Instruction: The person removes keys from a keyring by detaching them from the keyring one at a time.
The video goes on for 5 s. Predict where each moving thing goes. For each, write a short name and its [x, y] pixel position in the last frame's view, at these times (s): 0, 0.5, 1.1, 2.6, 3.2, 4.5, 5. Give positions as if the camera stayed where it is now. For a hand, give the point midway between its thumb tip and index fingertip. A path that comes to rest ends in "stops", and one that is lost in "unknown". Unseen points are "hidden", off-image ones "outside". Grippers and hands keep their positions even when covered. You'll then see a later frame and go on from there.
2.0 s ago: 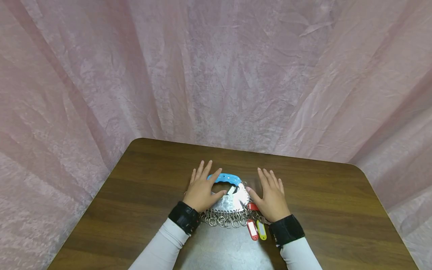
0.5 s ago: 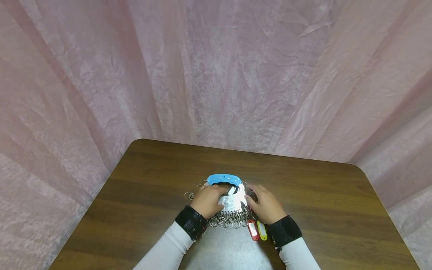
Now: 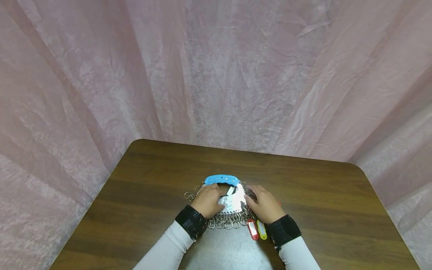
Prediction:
metal key organizer with blue handle, rings and tagged keys: [223, 200] [221, 199] [215, 196] [207, 193] stops
black key tag with small ring: [231, 191] [230, 191] hidden [226, 179] [227, 179] [228, 185] [231, 184]
left hand: [222, 201] [221, 201] [215, 199] [207, 197] stops
right hand: [243, 191] [243, 190] [243, 190] [229, 183] [227, 185] stops

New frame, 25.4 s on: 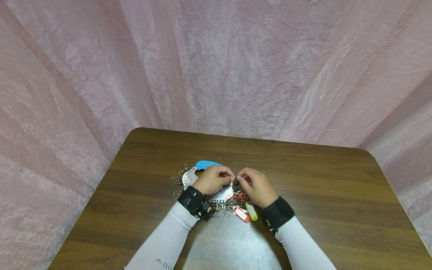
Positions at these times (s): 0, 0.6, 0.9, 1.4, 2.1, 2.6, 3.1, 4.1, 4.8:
black key tag with small ring: [237, 181] [240, 180] [241, 180] [243, 180] [247, 178] [252, 176] [260, 173] [282, 165] [299, 163]
right hand: [236, 177] [238, 175] [239, 175] [240, 174] [245, 172] [252, 168] [260, 165] [286, 156] [302, 154]

